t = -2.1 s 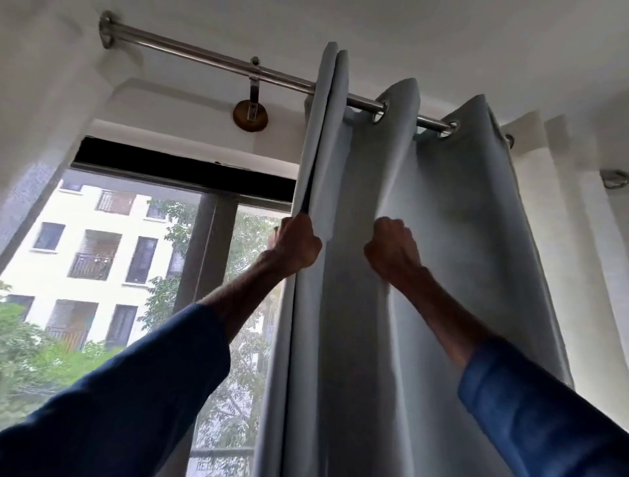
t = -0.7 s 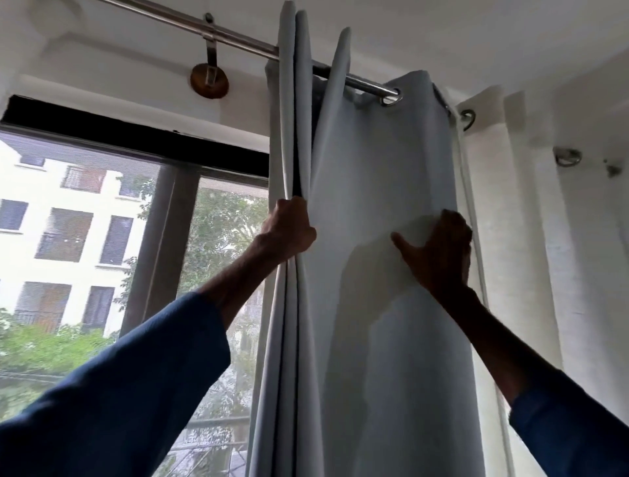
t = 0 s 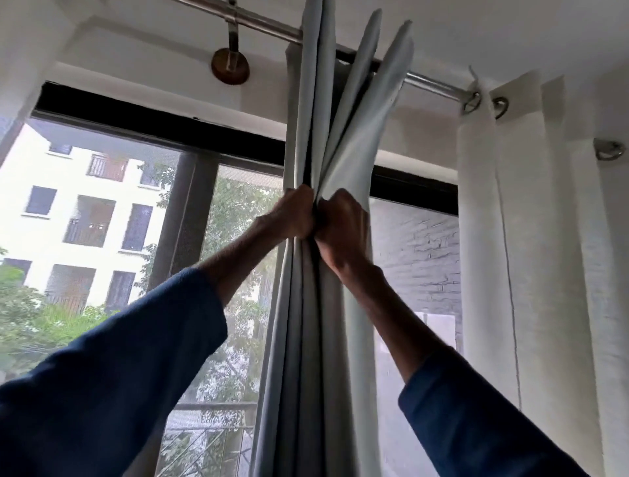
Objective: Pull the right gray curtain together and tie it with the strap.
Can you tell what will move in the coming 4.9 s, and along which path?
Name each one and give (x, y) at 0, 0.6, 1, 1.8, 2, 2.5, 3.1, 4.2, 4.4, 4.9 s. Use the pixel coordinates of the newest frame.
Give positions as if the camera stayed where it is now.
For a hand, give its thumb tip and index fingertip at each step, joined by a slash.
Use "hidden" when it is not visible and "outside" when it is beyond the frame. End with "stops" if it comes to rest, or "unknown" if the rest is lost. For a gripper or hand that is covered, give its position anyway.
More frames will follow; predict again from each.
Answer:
gray curtain: (324, 266) (336, 295) (333, 281) (324, 332) (331, 338) (298, 368) (306, 406) outside outside outside
left hand: (314, 216)/(307, 212) (326, 293)/(312, 285) (346, 289)/(318, 297) (314, 308)/(294, 296) (310, 308)/(295, 297) (327, 312)/(306, 305) (321, 320)/(297, 300) outside outside outside
right hand: (320, 214)/(323, 229) (330, 300)/(326, 294) (324, 340)/(320, 326) (349, 333)/(354, 339) (368, 340)/(376, 324) (307, 379)/(299, 367) (325, 339)/(309, 339) outside outside outside

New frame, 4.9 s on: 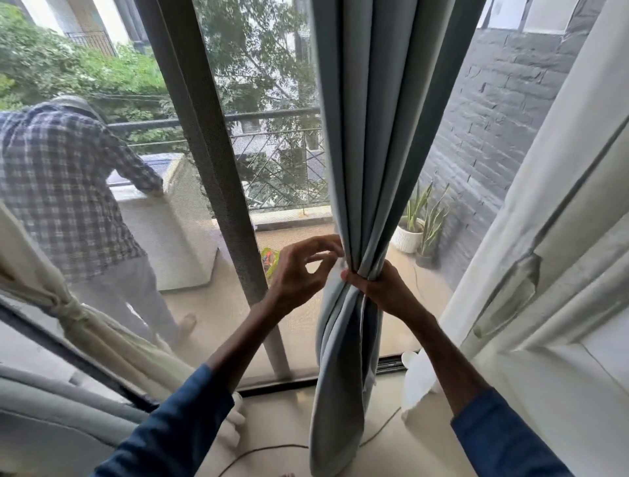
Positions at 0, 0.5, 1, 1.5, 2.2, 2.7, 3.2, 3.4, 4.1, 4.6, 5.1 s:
gray curtain: (366, 211) (357, 218) (357, 221) (353, 224) (347, 226) (328, 225) (338, 222) (336, 222) (333, 224) (340, 227) (339, 224)
gray tie strap: hidden hidden hidden (350, 333) (345, 364) (354, 344) (384, 306) (383, 298) (332, 307) (346, 304) (343, 303)
left hand: (335, 257)/(339, 252) (326, 277)/(313, 288) (348, 307)/(345, 311) (373, 271)/(356, 277) (353, 267)/(347, 275) (332, 265)/(331, 270) (339, 272)/(335, 276) (335, 281)/(329, 291) (343, 282)/(332, 287) (333, 275)/(338, 266) (351, 277)/(316, 293)
right hand: (341, 274)/(343, 263) (349, 285)/(349, 269) (348, 288)/(357, 285) (351, 335)/(343, 304) (345, 319)/(352, 328) (357, 312)/(360, 323) (388, 298)/(387, 303) (397, 291)/(397, 291) (350, 273)/(328, 288) (331, 322)/(327, 304) (322, 317)/(325, 298)

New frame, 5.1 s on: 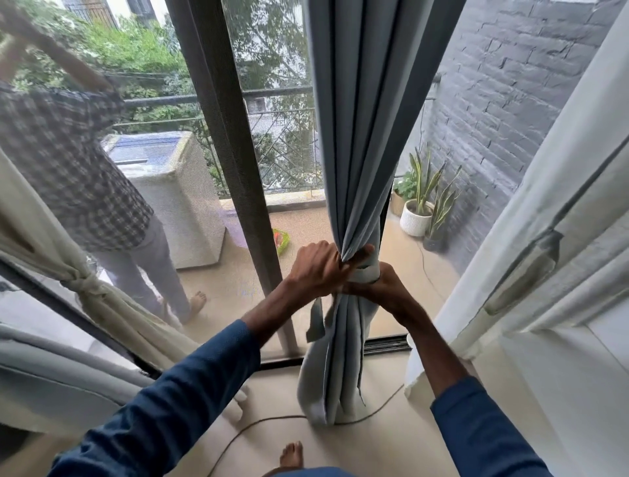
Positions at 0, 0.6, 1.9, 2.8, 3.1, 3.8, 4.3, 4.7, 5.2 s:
gray tie strap: (364, 273) (338, 284) (349, 301) (354, 281) (360, 278) (366, 286) (370, 285) stops
left hand: (371, 249)/(334, 266) (339, 291)/(311, 295) (351, 304)/(354, 303) (369, 268)/(353, 263) (362, 257)/(351, 253) (358, 258)/(361, 263) (361, 257)/(370, 247) (358, 262)/(361, 254) (360, 265)/(360, 255)
right hand: (341, 289)/(342, 271) (353, 290)/(358, 285) (355, 297)/(348, 288) (361, 297)/(353, 291) (389, 281)/(372, 268) (389, 279)/(382, 274) (403, 264)/(395, 260) (396, 251)/(388, 249) (393, 252)/(394, 247)

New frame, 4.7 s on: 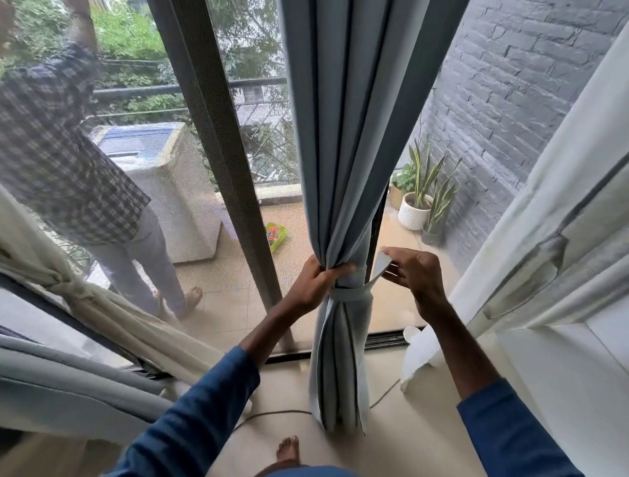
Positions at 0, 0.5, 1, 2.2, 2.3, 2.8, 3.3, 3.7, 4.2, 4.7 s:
gray curtain: (344, 197) (348, 199) (348, 199) (343, 200) (342, 202) (344, 203) (340, 210) (351, 201) (344, 201) (342, 196)
gray tie strap: (364, 289) (369, 288) (370, 283) (346, 283) (347, 283) (345, 290) (341, 286) (345, 292) (336, 280) (339, 259)
left hand: (351, 266)/(354, 258) (353, 270)/(353, 259) (351, 273)/(351, 271) (345, 265)/(344, 270) (340, 266)/(342, 272) (345, 265)/(345, 270) (338, 264)/(327, 277) (340, 271)/(339, 280) (345, 255)/(340, 268) (337, 242)/(333, 257)
right hand: (391, 254)/(383, 252) (388, 255)/(390, 249) (380, 250)/(399, 240) (357, 273)/(349, 249) (352, 275)/(347, 250) (359, 267)/(348, 254) (354, 266)/(335, 261) (354, 271)/(344, 263) (350, 263)/(343, 270) (355, 239)/(350, 238)

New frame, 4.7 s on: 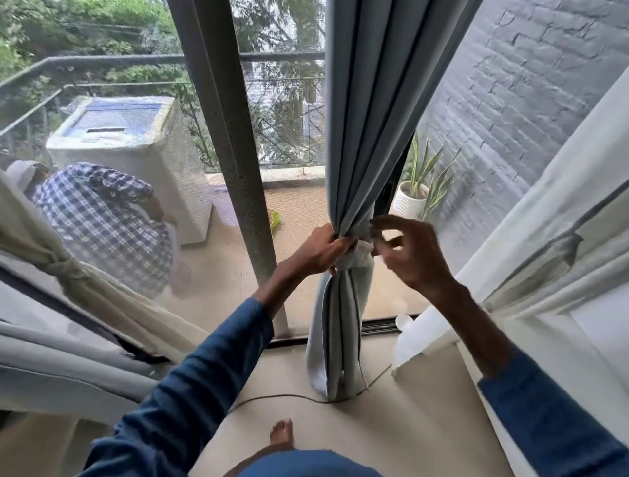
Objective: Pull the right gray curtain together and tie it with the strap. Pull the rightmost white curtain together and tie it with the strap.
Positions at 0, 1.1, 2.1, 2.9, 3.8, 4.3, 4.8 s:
gray curtain: (360, 187) (386, 190) hidden hidden hidden hidden hidden
gray tie strap: (356, 253) (369, 253) hidden hidden hidden hidden hidden
left hand: (353, 235)/(348, 250) (372, 235)/(357, 231) outside unknown
right hand: (374, 233)/(368, 231) (379, 273)/(373, 271) outside unknown

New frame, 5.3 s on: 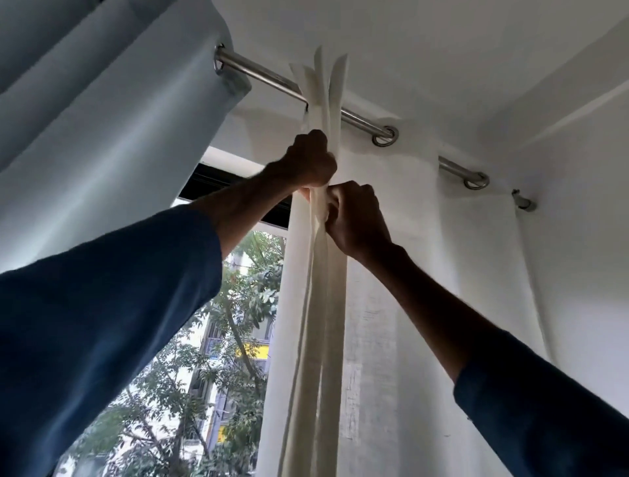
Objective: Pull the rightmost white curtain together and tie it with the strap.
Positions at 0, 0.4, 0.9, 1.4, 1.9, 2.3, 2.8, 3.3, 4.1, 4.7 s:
white curtain: (374, 295) (382, 294) (375, 304) (383, 294) (358, 298) (321, 306) (343, 318) (334, 302) (297, 418) outside
left hand: (330, 153)/(318, 151) (327, 169)/(318, 166) (329, 156)/(315, 159) (315, 191)/(309, 178) (302, 183)/(292, 174) (300, 191)/(286, 186) (313, 211)/(302, 202) (303, 197)/(289, 192) (298, 319)/(285, 293) outside
right hand: (337, 205)/(333, 211) (363, 212)/(371, 224) (321, 220)/(327, 227) (393, 226)/(423, 216) (338, 210)/(342, 209) (313, 226)/(310, 226) (303, 236)/(313, 258) (383, 254)/(397, 266) (322, 318)/(330, 321) outside

